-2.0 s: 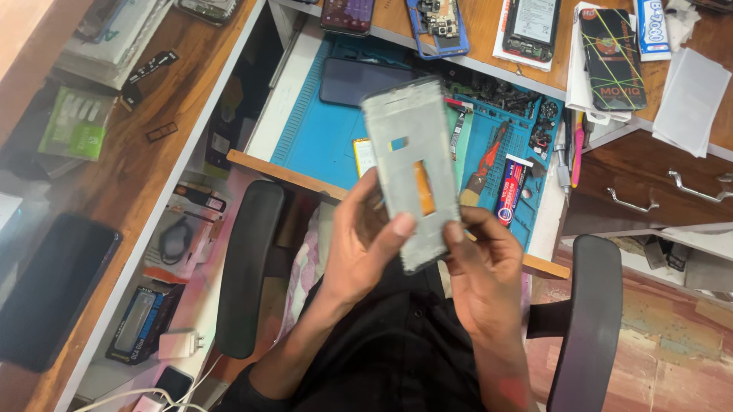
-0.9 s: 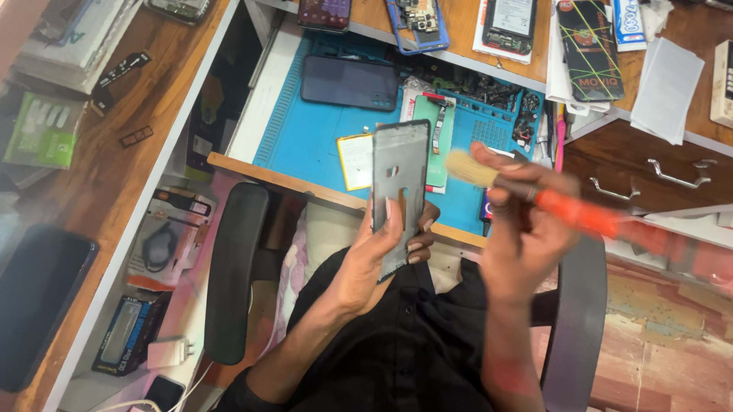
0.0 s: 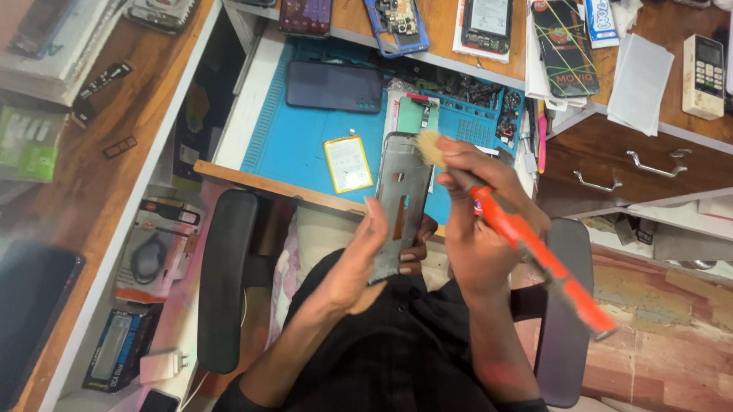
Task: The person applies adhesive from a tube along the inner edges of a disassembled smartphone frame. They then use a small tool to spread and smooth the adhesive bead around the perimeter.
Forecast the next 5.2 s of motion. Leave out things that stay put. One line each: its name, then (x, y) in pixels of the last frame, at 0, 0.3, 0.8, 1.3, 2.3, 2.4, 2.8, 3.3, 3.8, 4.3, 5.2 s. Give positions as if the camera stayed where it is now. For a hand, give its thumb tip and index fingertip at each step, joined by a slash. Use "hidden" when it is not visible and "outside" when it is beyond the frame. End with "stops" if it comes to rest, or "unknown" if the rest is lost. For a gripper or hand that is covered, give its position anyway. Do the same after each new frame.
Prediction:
gray smartphone frame: (399, 204) (355, 184) (363, 191) (359, 184) (402, 190) (397, 186) (388, 179) (358, 173) (394, 182) (402, 202) (404, 214)
orange-handled brush: (510, 227) (431, 334) (470, 162) (460, 157) stops
red and blue adhesive tube: (487, 154) (487, 154) (487, 154) (468, 180) (479, 185) (481, 191) (498, 195) (585, 221) (483, 217) (529, 201) (494, 261)
small black tube cap: hidden (477, 222) (472, 223) (470, 223) (419, 203) (414, 199) hidden hidden hidden (473, 206) (473, 206)
left hand: (367, 200)/(426, 217) (273, 186)/(376, 182) (310, 170)/(394, 173) (358, 187)/(390, 180) (421, 211)/(415, 174) (416, 203)/(414, 173) (420, 206)/(420, 177) (393, 188)/(393, 161) (411, 205)/(418, 191) (409, 205)/(425, 196) (423, 265)/(375, 138)
right hand: (448, 167)/(454, 156) (349, 295)/(344, 281) (453, 177)/(468, 188) (467, 195)/(492, 182) (489, 212)/(486, 173) (504, 192)/(492, 175) (545, 205)/(546, 159) (723, 227)/(654, 237) (442, 212)/(447, 197) (485, 189)/(490, 171) (445, 224)/(445, 223)

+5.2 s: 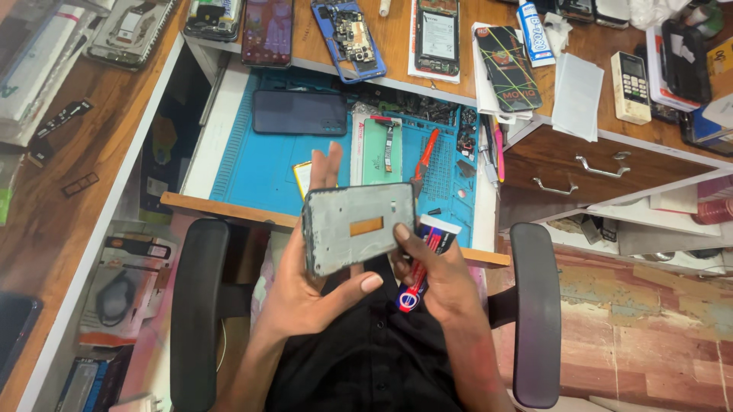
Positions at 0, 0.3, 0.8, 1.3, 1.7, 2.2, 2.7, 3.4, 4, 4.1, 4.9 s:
gray smartphone frame: (360, 227) (344, 235) (329, 228) (342, 241) (342, 259) (341, 265) stops
red and blue adhesive tube: (423, 263) (406, 275) (531, 247) (434, 218) (446, 247) (471, 250) (442, 269) (428, 272) stops
left hand: (377, 275)/(319, 156) (336, 237)/(303, 159) (258, 175)/(313, 159) (277, 194)/(339, 177) (330, 215)/(360, 178) (335, 225)/(368, 157) (340, 222)/(374, 160) stops
right hand: (402, 232)/(404, 231) (384, 241)/(382, 239) (577, 196)/(530, 189) (482, 207)/(444, 196) (467, 267)/(457, 216) (483, 259)/(475, 229) (429, 278)/(444, 226) (412, 271)/(428, 233) (418, 271)/(431, 234) stops

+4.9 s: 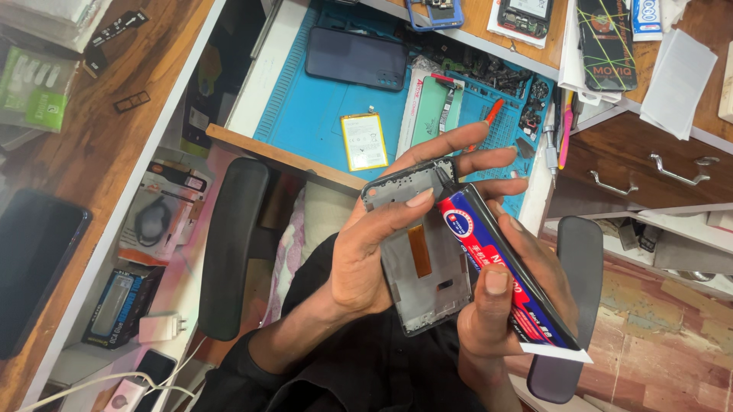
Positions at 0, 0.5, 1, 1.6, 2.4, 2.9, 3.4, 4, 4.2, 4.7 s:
gray smartphone frame: (418, 247) (419, 247) (418, 247) (418, 245) (420, 248) (419, 250) (419, 250) (424, 243) (438, 211) (488, 217)
red and blue adhesive tube: (504, 271) (502, 272) (508, 270) (509, 269) (512, 270) (508, 272) (509, 277) (549, 272) (529, 206) (601, 192)
left hand: (426, 191)/(475, 134) (427, 191)/(476, 134) (425, 192)/(475, 134) (426, 190)/(471, 128) (429, 193)/(475, 123) (428, 195)/(475, 124) (428, 196)/(471, 125) (417, 188)/(454, 113) (431, 190)/(418, 100) (478, 218)/(483, 137)
right hand: (497, 266)/(511, 225) (492, 264)/(509, 223) (502, 266)/(518, 220) (500, 267)/(519, 222) (505, 267)/(524, 223) (501, 267)/(518, 229) (505, 269)/(518, 231) (580, 281)/(565, 224) (565, 228)/(524, 188) (638, 198)/(594, 162)

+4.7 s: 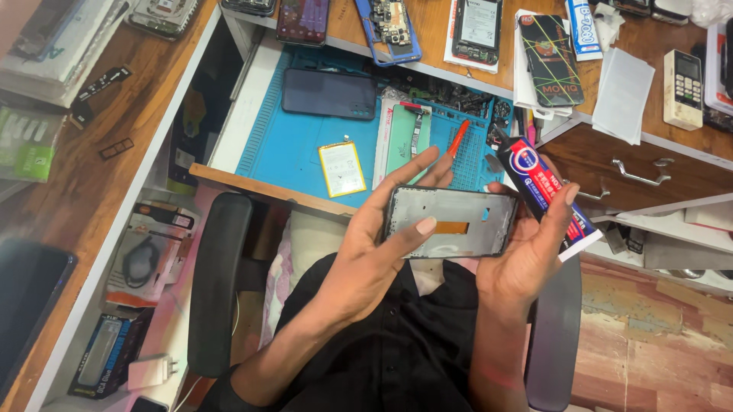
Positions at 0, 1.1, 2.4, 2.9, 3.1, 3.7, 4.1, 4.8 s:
gray smartphone frame: (449, 224) (438, 214) stops
red and blue adhesive tube: (546, 192) (460, 258) stops
left hand: (433, 226)/(433, 154) (407, 254)/(413, 144) (404, 258)/(410, 143) (405, 256)/(409, 146) (406, 260)/(410, 144) (404, 251)/(407, 144) stops
right hand: (576, 194)/(538, 166) (460, 258)/(459, 221) (458, 262)/(455, 223) (459, 260)/(456, 224) (458, 262)/(452, 225) (459, 258)/(456, 222) stops

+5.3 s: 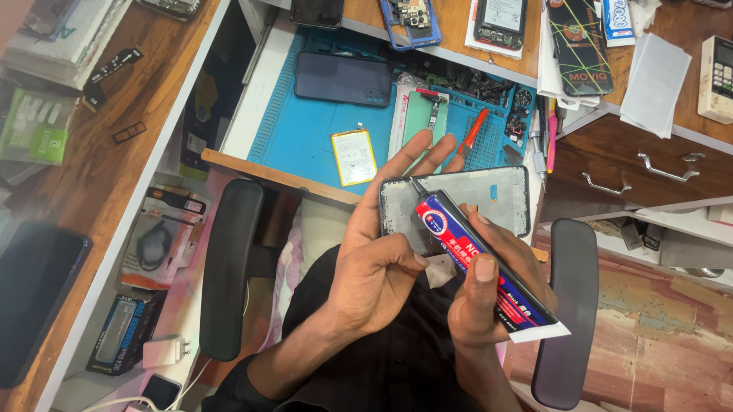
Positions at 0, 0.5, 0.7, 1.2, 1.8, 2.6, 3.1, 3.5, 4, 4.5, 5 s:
red and blue adhesive tube: (484, 262) (485, 262) (480, 263) (490, 263) (490, 263) (491, 261) (493, 260) (494, 259) (503, 258) stops
right hand: (484, 256)/(484, 218) (485, 258)/(483, 220) (481, 259)/(480, 221) (491, 257)/(488, 220) (490, 258)/(489, 222) (494, 256)/(492, 219) (496, 254)/(493, 220) (497, 253)/(494, 219) (503, 251)/(503, 217) stops

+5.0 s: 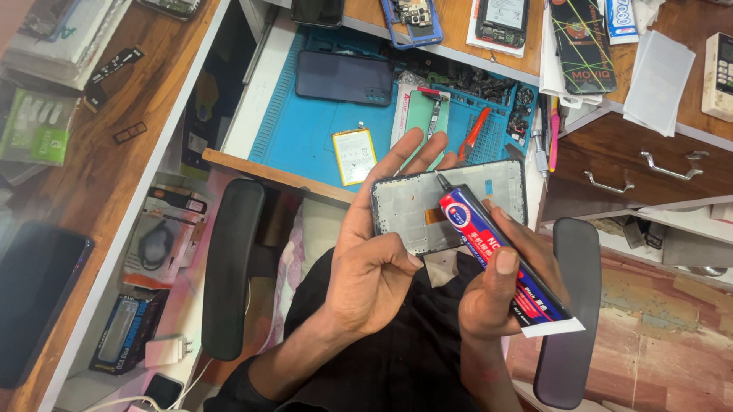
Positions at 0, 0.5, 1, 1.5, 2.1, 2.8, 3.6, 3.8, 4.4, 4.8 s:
red and blue adhesive tube: (504, 257) (514, 257) (519, 257) (510, 259) (514, 248) (520, 247) (522, 249) (516, 250) (522, 248) (523, 247)
right hand: (507, 248)/(507, 216) (515, 249)/(511, 216) (521, 249)/(520, 216) (514, 250)/(514, 218) (516, 240)/(516, 207) (523, 238)/(521, 207) (525, 240)/(524, 208) (519, 243)/(520, 210) (525, 240)/(525, 209) (528, 239)/(526, 211)

